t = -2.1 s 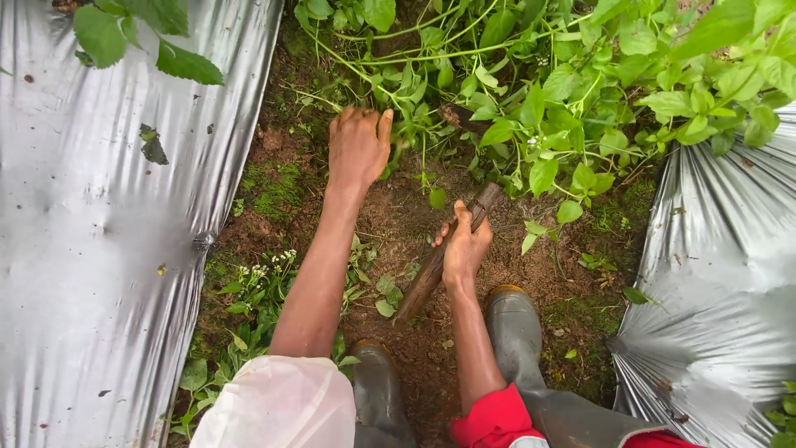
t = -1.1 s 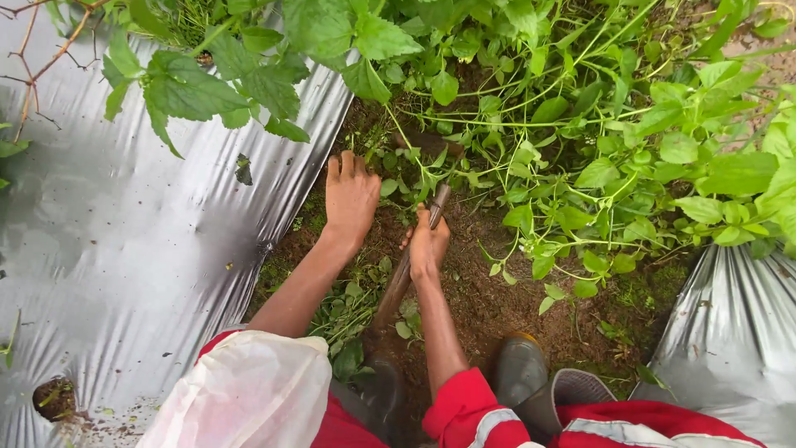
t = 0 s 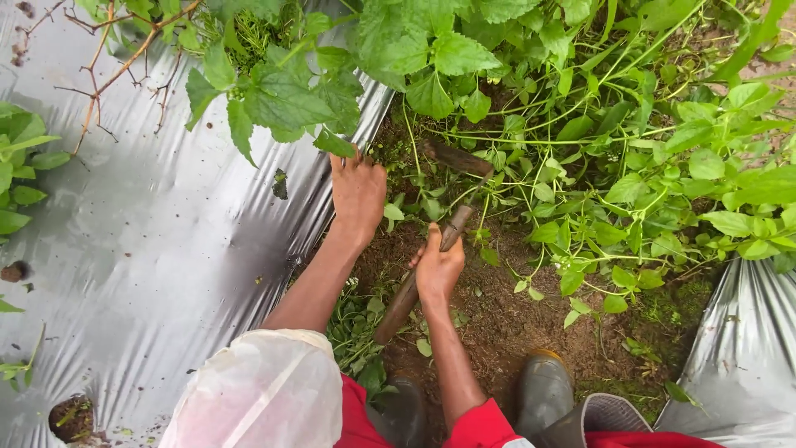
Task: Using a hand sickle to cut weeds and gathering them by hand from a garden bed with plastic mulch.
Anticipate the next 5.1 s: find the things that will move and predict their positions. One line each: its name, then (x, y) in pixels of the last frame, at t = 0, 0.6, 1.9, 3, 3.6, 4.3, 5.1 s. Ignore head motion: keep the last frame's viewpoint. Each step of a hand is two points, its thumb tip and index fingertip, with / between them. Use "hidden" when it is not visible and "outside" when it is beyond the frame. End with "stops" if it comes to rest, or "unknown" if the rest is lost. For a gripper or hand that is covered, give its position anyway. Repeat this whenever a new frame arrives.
hand sickle with wooden handle: (454, 228) (508, 239) (452, 224) (462, 238) (479, 248) (458, 227) (449, 216)
left hand: (364, 189)/(373, 186) (364, 198)/(376, 196) (374, 188)/(379, 193) (371, 256)/(363, 261) (377, 198)/(379, 173) (393, 190)/(394, 194) (382, 200)/(392, 187)
right hand: (435, 229)/(429, 236) (484, 226)/(473, 229) (432, 234)/(428, 238) (441, 239)/(435, 241) (459, 248)/(457, 256) (437, 231)/(433, 241) (429, 217)/(423, 225)

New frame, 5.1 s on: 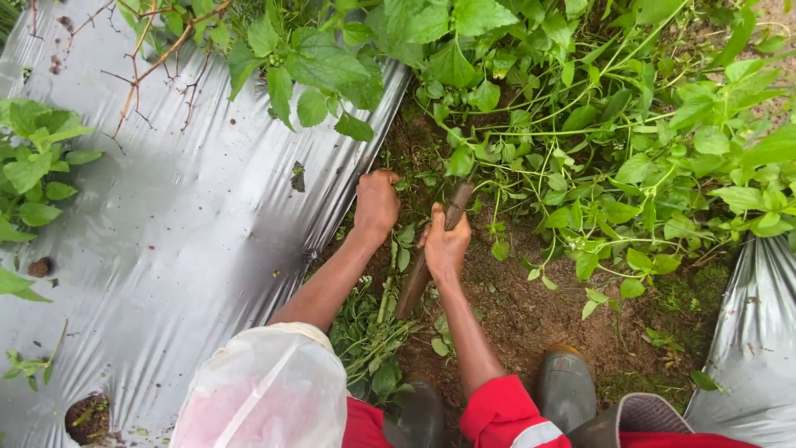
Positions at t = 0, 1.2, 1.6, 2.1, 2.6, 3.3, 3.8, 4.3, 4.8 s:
hand sickle with wooden handle: (456, 205) (469, 277) (494, 302) (534, 304) (529, 269) (517, 291) (546, 272) (528, 288) (488, 307)
left hand: (390, 195)/(400, 182) (416, 251)/(412, 244) (489, 204)/(464, 223) (488, 220)/(484, 208) (475, 229)/(479, 231) (498, 220)/(470, 208) (486, 231)/(479, 254) (461, 268)/(450, 286) (467, 248)/(461, 226)
right hand: (437, 207)/(431, 216) (455, 281)/(451, 294) (478, 309)/(478, 323) (515, 307)/(509, 315) (508, 271)/(498, 280) (505, 282)/(499, 294) (528, 267)/(519, 279) (514, 282)/(505, 294) (472, 304)/(462, 313)

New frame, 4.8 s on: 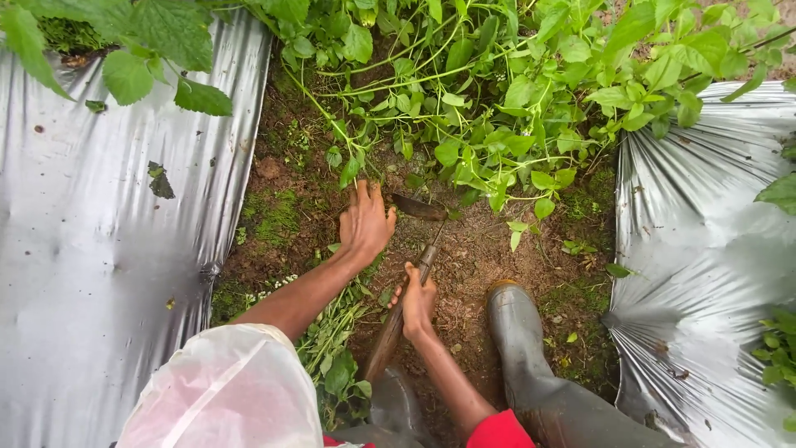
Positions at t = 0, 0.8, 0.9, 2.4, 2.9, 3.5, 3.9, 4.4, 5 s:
hand sickle with wooden handle: (425, 264) (445, 226) (445, 225) (418, 192) (416, 220) (429, 188) (423, 202) (425, 231) (434, 183)
left hand: (389, 210)/(376, 190) (353, 187)/(353, 180) (364, 181)/(361, 178) (366, 228)/(363, 218) (367, 214)/(365, 203) (368, 223)/(363, 211) (371, 209)/(370, 197) (383, 186)/(367, 177) (374, 187)/(373, 183)
right hand: (409, 266)/(402, 277) (429, 232)/(424, 243) (431, 233)/(425, 243) (405, 189)/(400, 205) (403, 225)/(401, 242) (413, 193)/(411, 208) (411, 210)/(404, 221) (414, 238)/(411, 252) (421, 190)/(425, 204)

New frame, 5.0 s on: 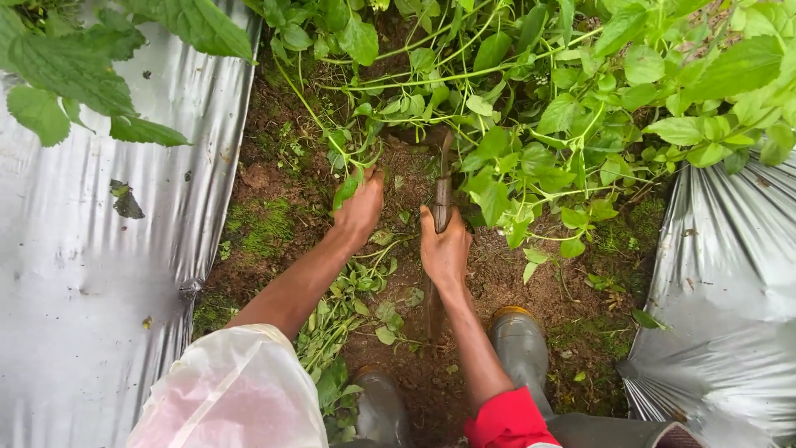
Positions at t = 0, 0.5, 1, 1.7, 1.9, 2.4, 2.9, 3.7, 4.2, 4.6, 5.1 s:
hand sickle with wooden handle: (443, 203) (438, 203) (416, 230) (388, 247) (389, 264) (438, 284) (453, 278) (499, 274) (492, 250) (486, 251) (507, 264)
left hand: (378, 195)/(377, 189) (377, 177)/(372, 179) (361, 235)/(364, 218) (339, 254)/(341, 234) (347, 243)/(339, 228) (355, 246)/(353, 240) (377, 245)/(380, 220) (461, 188)/(449, 167) (434, 180)/(433, 176) (425, 185)/(422, 194) (424, 197)/(416, 198)
right hand: (427, 210)/(431, 224) (422, 211)/(426, 224) (398, 237)/(395, 250) (375, 257)/(377, 270) (378, 278)/(381, 288) (429, 296)/(429, 309) (436, 280)/(427, 293) (480, 273)/(472, 285) (478, 245)/(469, 253) (467, 247)/(459, 258) (485, 255)/(473, 260)

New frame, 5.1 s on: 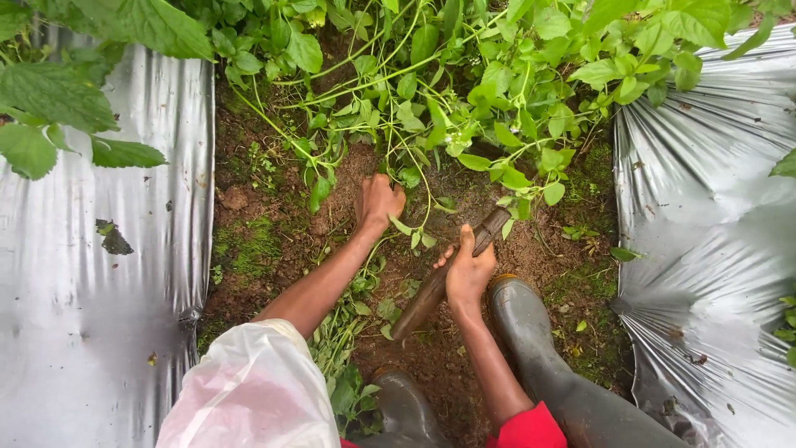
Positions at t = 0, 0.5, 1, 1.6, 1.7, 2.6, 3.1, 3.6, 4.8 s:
hand sickle with wooden handle: (486, 231) (472, 230) (459, 242) (486, 236) (457, 243) (441, 267) (389, 302) (392, 318) (389, 305)
bunch of cut leafy weeds: (338, 342) (338, 342) (338, 342) (338, 342) (338, 342) (338, 342) (338, 342) (338, 342) (311, 391)
left hand: (399, 194)/(392, 198) (395, 199)/(391, 205) (396, 199)/(394, 205) (391, 199)/(391, 210) (397, 199)/(396, 209) (348, 211)/(341, 197) (344, 280)/(334, 282) (371, 248)/(348, 225) (320, 314)/(319, 308)
right hand: (465, 228)/(455, 236) (451, 237)/(445, 244) (443, 249)/(439, 255) (465, 235)/(455, 240) (437, 244)/(430, 249) (422, 272)/(414, 279) (376, 311)/(372, 324) (379, 331)/(378, 343) (373, 311)/(371, 325)

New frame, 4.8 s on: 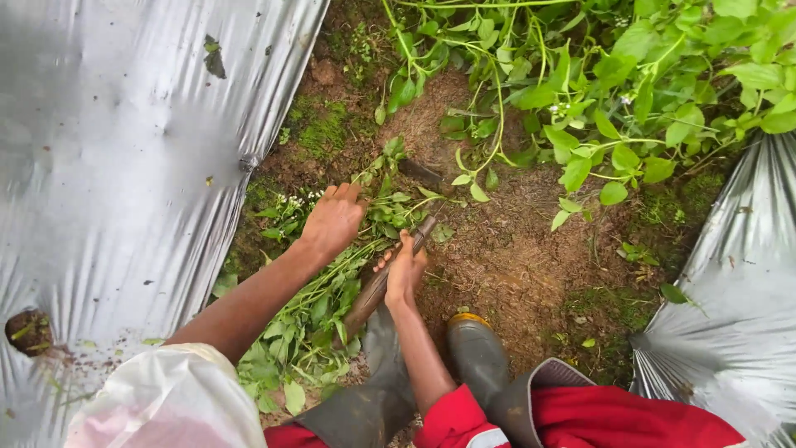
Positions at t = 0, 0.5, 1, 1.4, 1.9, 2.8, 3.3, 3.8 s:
hand sickle with wooden handle: (420, 234) (399, 251) (400, 254) (362, 302) (380, 301) (386, 303) (384, 317) (379, 322)
bunch of cut leafy weeds: (321, 280) (327, 276) (311, 297) (287, 325) (262, 361) (327, 293) (334, 295) (327, 288)
left hand: (356, 214)/(357, 209) (335, 265)/(328, 244) (342, 295)/(329, 265) (315, 316)/(318, 297) (239, 371)/(243, 406) (312, 330)/(306, 333) (322, 317)/(315, 319) (341, 300)/(312, 293)
right hand: (404, 232)/(396, 244) (382, 255)/(377, 260) (386, 261)/(385, 261) (353, 311)/(350, 320) (371, 307)/(371, 315) (377, 312)/(376, 319) (375, 330)/(374, 325) (366, 336)/(372, 322)

